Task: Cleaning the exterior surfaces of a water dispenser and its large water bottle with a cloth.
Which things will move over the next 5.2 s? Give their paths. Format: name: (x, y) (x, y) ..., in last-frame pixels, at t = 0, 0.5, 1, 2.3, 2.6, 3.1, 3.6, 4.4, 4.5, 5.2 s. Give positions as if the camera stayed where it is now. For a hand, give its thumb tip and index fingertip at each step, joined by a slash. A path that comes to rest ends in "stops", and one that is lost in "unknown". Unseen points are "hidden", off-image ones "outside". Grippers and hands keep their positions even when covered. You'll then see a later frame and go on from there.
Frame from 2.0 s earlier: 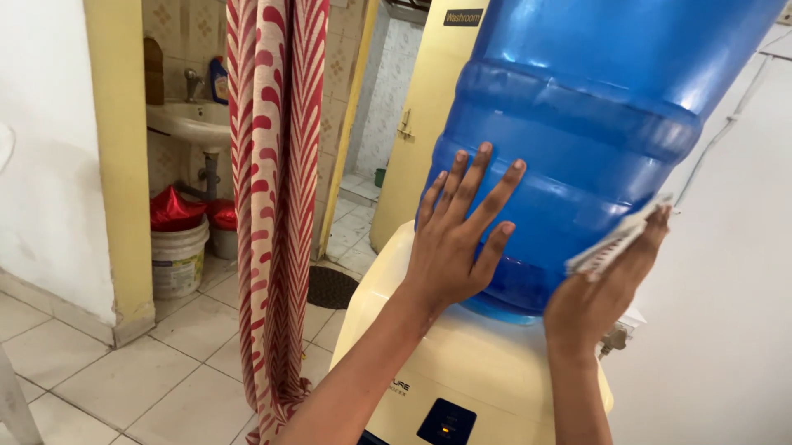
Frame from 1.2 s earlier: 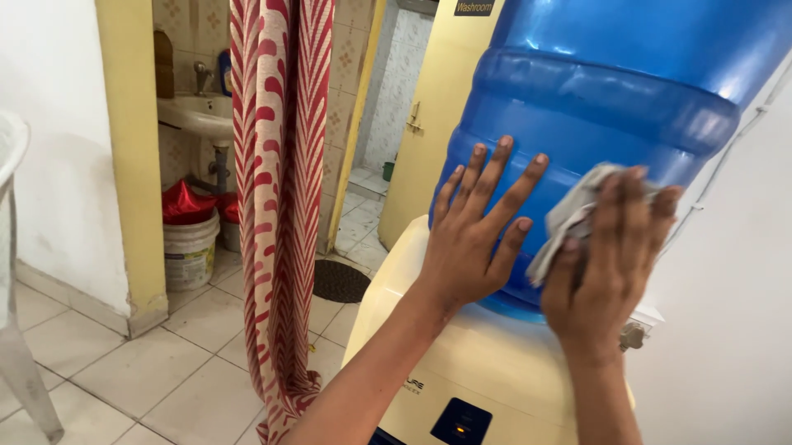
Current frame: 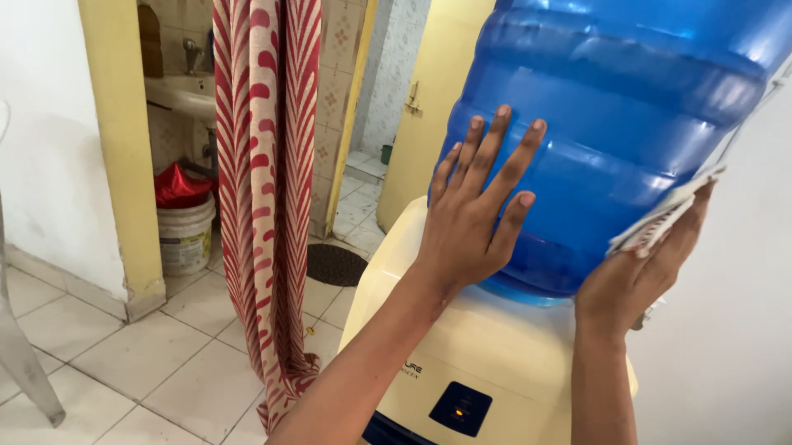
light grey cleaning cloth: (662, 215) (654, 211) (659, 214) (585, 199) (663, 214) (653, 217) (656, 205) (639, 196) (667, 217) (632, 195)
right hand: (659, 216)/(701, 179) (646, 215)/(692, 177) (648, 218)/(696, 180) (586, 216)/(643, 158) (663, 230)/(700, 193) (656, 220)/(700, 195) (664, 223)/(703, 182) (620, 224)/(662, 167) (649, 221)/(698, 176) (644, 215)/(699, 180)

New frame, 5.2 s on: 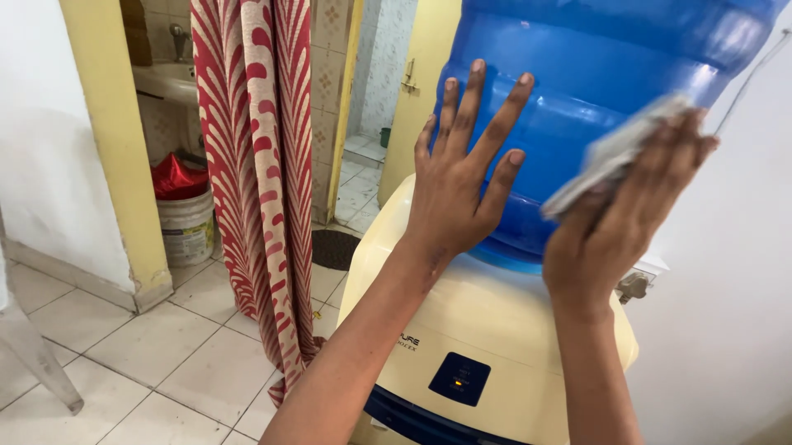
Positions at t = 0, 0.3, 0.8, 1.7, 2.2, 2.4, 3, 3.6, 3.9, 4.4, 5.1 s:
light grey cleaning cloth: (619, 151) (668, 172) (604, 154) (544, 139) (523, 139) (539, 124) (467, 113) (479, 118) (528, 138) (529, 145) (541, 150)
left hand: (518, 151)/(518, 94) (520, 153)/(520, 97) (515, 155)/(513, 101) (539, 189)/(541, 140) (551, 190)/(529, 109) (555, 172)/(549, 110) (475, 121)/(427, 71) (484, 143)/(456, 82) (528, 192)/(547, 105) (534, 191)/(548, 127) (547, 192)/(558, 136)
right hand: (632, 171)/(688, 129) (654, 179)/(704, 149) (566, 180)/(612, 116) (611, 194)/(669, 139) (626, 187)/(685, 133) (628, 182)/(685, 130) (631, 180)/(685, 126) (630, 183)/(684, 131) (629, 180)/(682, 128) (631, 182)/(680, 136) (628, 182)/(685, 127)

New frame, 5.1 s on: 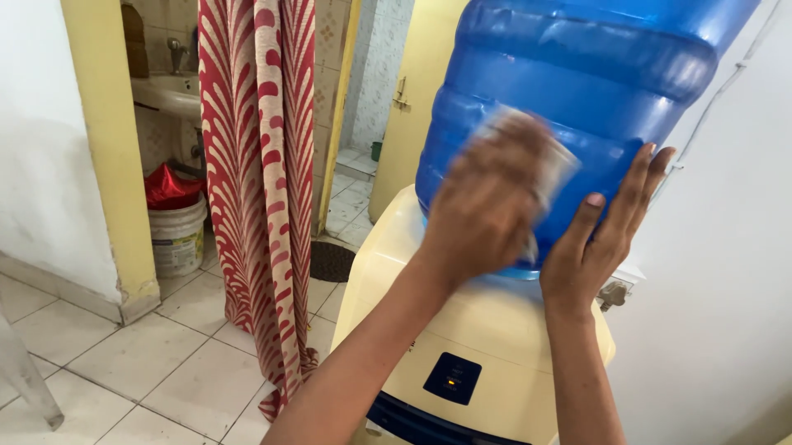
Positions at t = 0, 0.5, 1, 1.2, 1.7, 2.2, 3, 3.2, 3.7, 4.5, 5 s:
light grey cleaning cloth: (526, 164) (529, 161) (480, 145) (488, 156) (487, 157) (488, 148) (488, 112) (536, 125) (515, 137) (488, 141) (512, 150)
left hand: (532, 201)/(541, 152) (532, 195)/(543, 148) (475, 138)/(459, 89) (492, 158)/(478, 109) (481, 161)/(446, 108) (472, 159)/(457, 108) (499, 137)/(493, 77) (524, 157)/(526, 91) (522, 177)/(522, 118) (493, 162)/(472, 105) (525, 179)/(517, 119)
right hand: (602, 193)/(650, 146) (597, 192)/(643, 147) (601, 191)/(644, 148) (603, 190)/(645, 144) (604, 194)/(642, 148) (602, 192)/(642, 147) (603, 185)/(645, 138) (614, 173)/(640, 146) (587, 196)/(641, 150) (567, 200)/(633, 145) (574, 204)/(629, 150)

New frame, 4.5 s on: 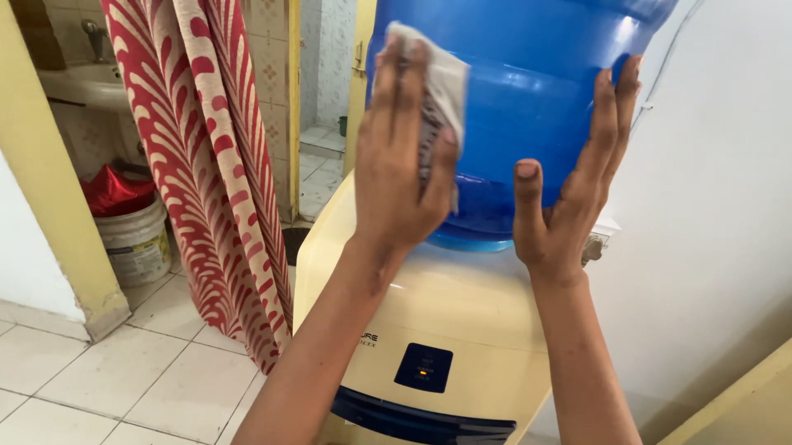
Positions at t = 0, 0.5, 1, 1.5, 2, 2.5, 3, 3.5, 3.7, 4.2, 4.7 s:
light grey cleaning cloth: (433, 101) (463, 109) (488, 120) (476, 128) (462, 130) (504, 154) (418, 121) (480, 81) (495, 96) (529, 152) (457, 113)
left hand: (441, 126)/(409, 58) (482, 144)/(466, 71) (507, 158)/(524, 88) (492, 162)/(513, 95) (482, 167)/(490, 99) (506, 184)/(523, 134) (433, 140)/(401, 85) (484, 119)/(469, 59) (496, 144)/(507, 86) (517, 191)/(541, 136) (476, 165)/(473, 99)
right hand: (531, 164)/(603, 89) (539, 168)/(599, 95) (614, 248)/(619, 193) (708, 209)/(670, 158) (674, 144)/(641, 113) (565, 150)/(613, 81) (570, 151)/(611, 84) (565, 150)/(606, 83) (567, 149)/(607, 86) (571, 159)/(616, 92) (575, 150)/(616, 90)

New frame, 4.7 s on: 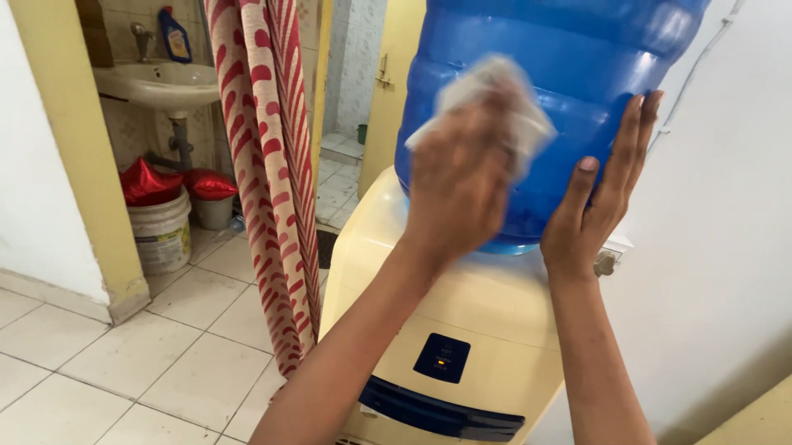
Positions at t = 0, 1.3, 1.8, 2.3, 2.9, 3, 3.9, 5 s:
light grey cleaning cloth: (489, 120) (473, 105) (485, 110) (521, 125) (470, 68) (524, 74) (448, 108) (433, 97)
left hand: (503, 168)/(504, 109) (477, 122)/(460, 72) (481, 141)/(474, 86) (516, 181)/(530, 125) (480, 98)/(450, 43) (533, 130)/(530, 58) (455, 123)/(441, 83) (441, 125)/(422, 73)

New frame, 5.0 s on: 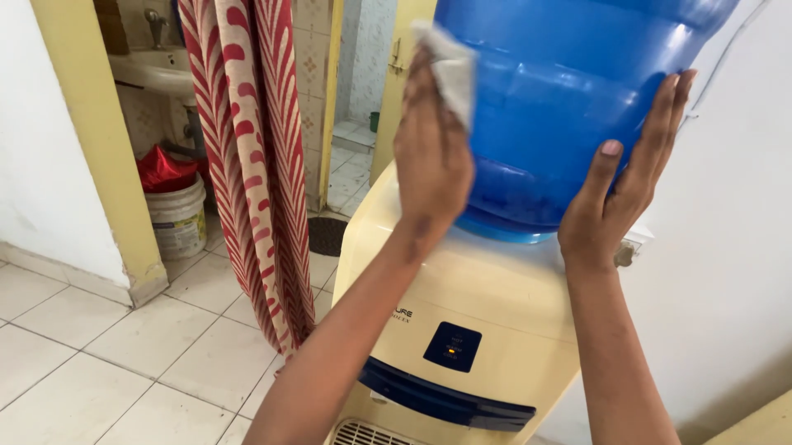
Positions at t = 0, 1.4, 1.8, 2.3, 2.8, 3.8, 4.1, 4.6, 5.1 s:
light grey cleaning cloth: (448, 77) (469, 78) (557, 115) (551, 150) (581, 141) (589, 144) (572, 136) (588, 155) (593, 155)
left hand: (456, 106)/(437, 51) (455, 111)/(427, 61) (428, 117)/(420, 53) (405, 95)/(415, 75) (403, 98)/(417, 79) (512, 142)/(503, 70) (494, 130)/(494, 72) stops
right hand: (619, 142)/(664, 88) (611, 153)/(659, 96) (553, 155)/(546, 106) (553, 134)/(575, 142) (572, 138)/(643, 95) (568, 144)/(647, 92) (553, 156)/(605, 86) (608, 150)/(659, 97) (609, 152)/(659, 106)

